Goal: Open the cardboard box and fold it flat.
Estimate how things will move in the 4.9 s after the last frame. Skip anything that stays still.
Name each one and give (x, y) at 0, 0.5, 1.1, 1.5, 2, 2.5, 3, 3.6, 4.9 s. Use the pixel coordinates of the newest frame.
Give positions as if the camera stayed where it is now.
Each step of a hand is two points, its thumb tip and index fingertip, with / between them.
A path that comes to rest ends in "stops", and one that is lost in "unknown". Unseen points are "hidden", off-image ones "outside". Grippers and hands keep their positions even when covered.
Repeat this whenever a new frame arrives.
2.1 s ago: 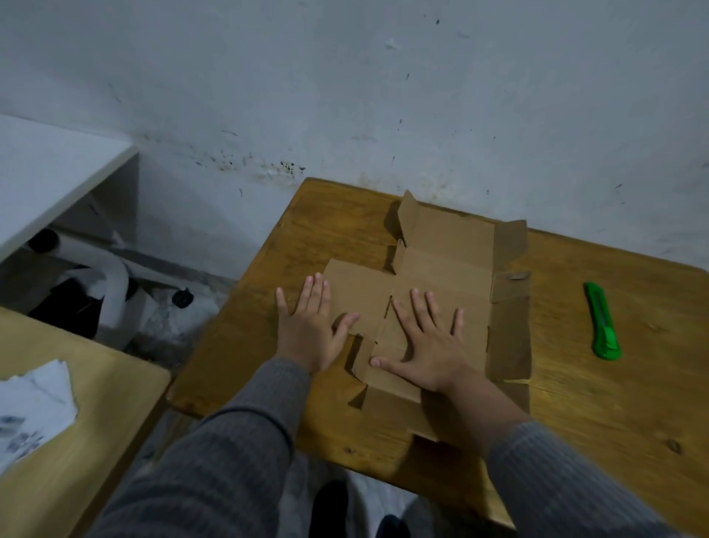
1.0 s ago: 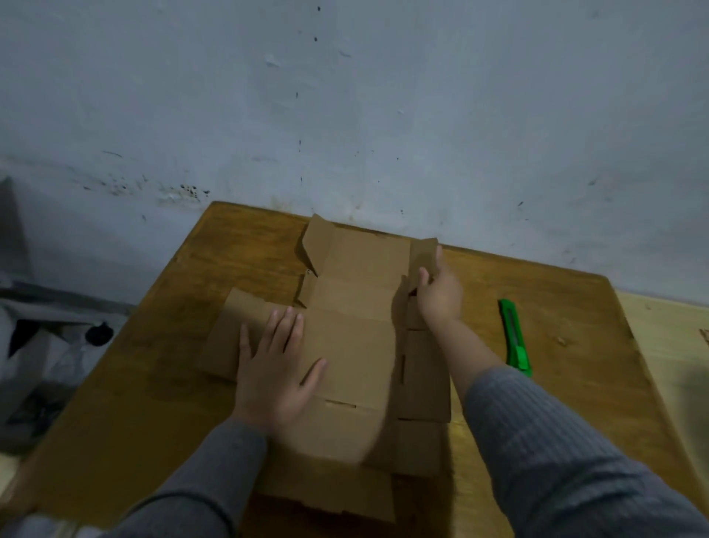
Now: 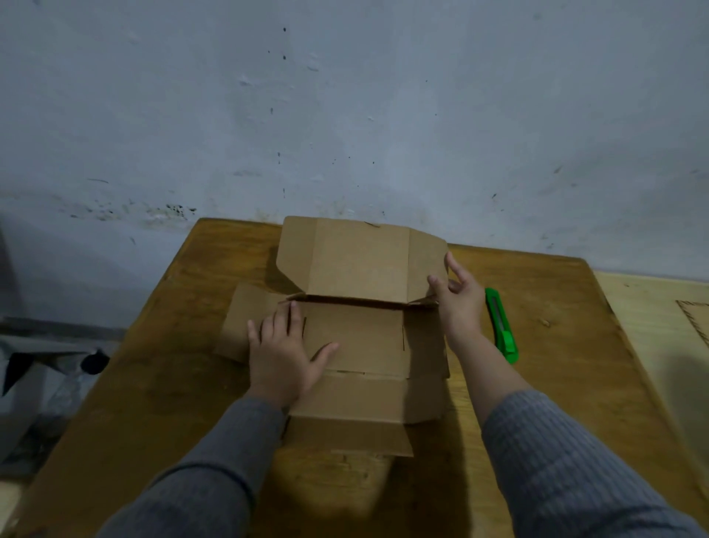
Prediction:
brown cardboard box: (352, 333) (350, 344) (355, 338) (347, 347) (335, 364) (343, 365) (357, 345) (361, 347) (361, 335)
left hand: (335, 345)/(294, 314) (340, 391)/(296, 325) (370, 259)/(375, 224) (359, 274)/(365, 245) (365, 329)/(328, 346) (354, 359)/(349, 317) (367, 356)/(365, 317) stops
right hand: (429, 277)/(448, 255) (432, 299)/(451, 277) (435, 305)/(455, 284) (404, 266)/(401, 258) (415, 317)/(414, 316) (382, 380)/(397, 342) (425, 351)/(456, 319) (426, 387)/(438, 352) (448, 358)/(474, 341)

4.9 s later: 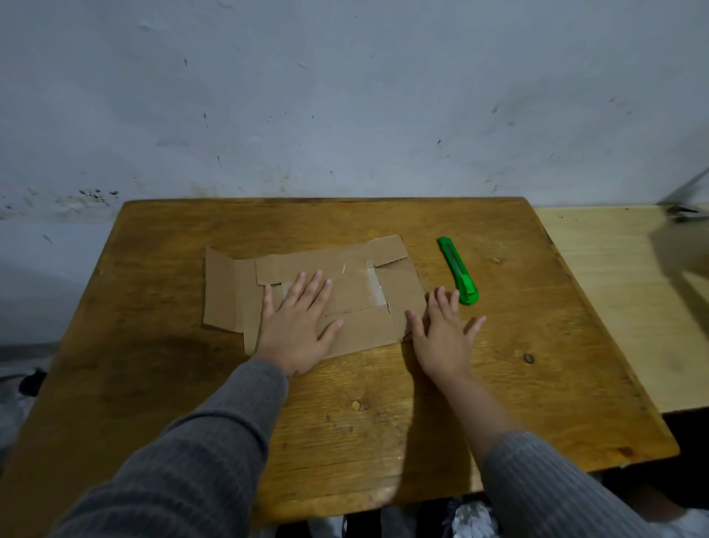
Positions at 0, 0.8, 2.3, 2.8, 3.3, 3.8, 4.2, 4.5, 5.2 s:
brown cardboard box: (327, 300) (309, 304) (303, 306) (311, 304) (330, 300) (335, 295) stops
left hand: (340, 316)/(328, 276) (340, 316)/(328, 277) (284, 303)/(265, 263) (251, 311)/(228, 294) (303, 282)/(296, 266) (335, 297)/(317, 269) (343, 302)/(327, 272) (316, 300)/(317, 271) (318, 289)/(311, 257)
right hand: (413, 307)/(435, 287) (377, 316)/(370, 289) (351, 322)/(352, 283) (354, 324)/(352, 283) (354, 322)/(354, 281) (351, 320)/(361, 275) (350, 322)/(356, 275) (358, 316)/(351, 281) (351, 307)/(347, 278)

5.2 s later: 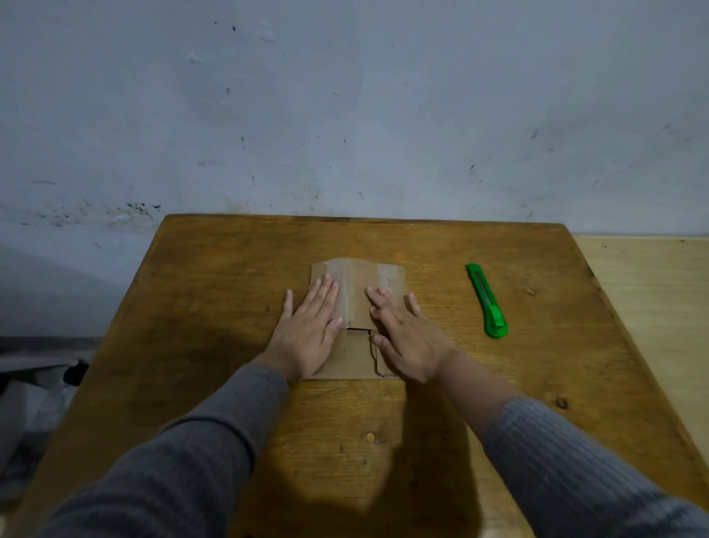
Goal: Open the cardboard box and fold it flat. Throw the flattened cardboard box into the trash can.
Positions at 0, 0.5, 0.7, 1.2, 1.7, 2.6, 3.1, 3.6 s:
brown cardboard box: (357, 319) (357, 318) (355, 318) (355, 316) (355, 314) outside outside outside
left hand: (340, 312)/(335, 278) (341, 317)/(335, 282) (341, 315)/(335, 281) (341, 314)/(333, 282) (339, 311)/(296, 269) outside outside outside
right hand: (372, 332)/(370, 302) (363, 318)/(371, 285) (362, 318)/(370, 286) (370, 309)/(382, 279) (386, 305)/(394, 273) outside outside outside

